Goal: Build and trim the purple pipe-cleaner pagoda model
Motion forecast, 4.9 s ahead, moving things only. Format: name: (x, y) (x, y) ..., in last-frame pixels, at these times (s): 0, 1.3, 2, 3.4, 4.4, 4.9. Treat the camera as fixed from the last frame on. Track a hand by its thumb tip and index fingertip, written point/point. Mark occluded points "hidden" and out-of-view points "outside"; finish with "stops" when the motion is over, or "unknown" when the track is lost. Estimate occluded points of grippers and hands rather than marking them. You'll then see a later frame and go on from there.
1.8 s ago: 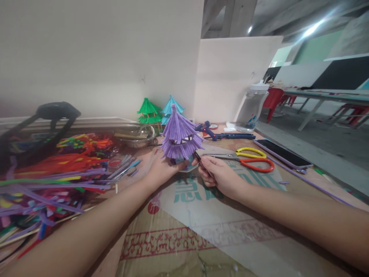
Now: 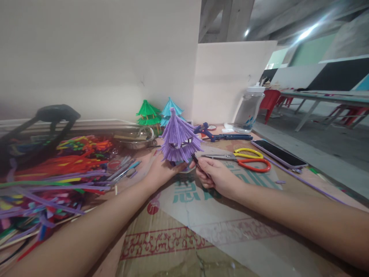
small black thread snips: (195, 160) (196, 160) (195, 160) (204, 158) (202, 157) (195, 159)
right hand: (196, 159)/(193, 168) (197, 159)/(193, 168) (196, 160)/(192, 168) (196, 162)/(204, 169) (197, 160)/(196, 171) (195, 160)/(192, 168)

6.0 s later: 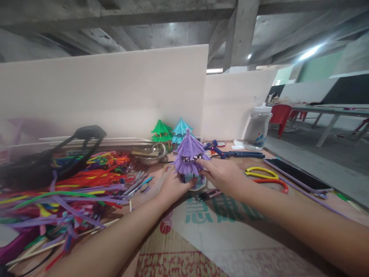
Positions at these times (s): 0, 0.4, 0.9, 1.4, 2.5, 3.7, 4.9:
small black thread snips: (210, 195) (210, 195) (205, 192) (210, 181) stops
right hand: (202, 170)/(196, 161) (203, 183)/(200, 175) (212, 194)/(203, 194) (209, 185)/(201, 183) (207, 180)/(206, 189) stops

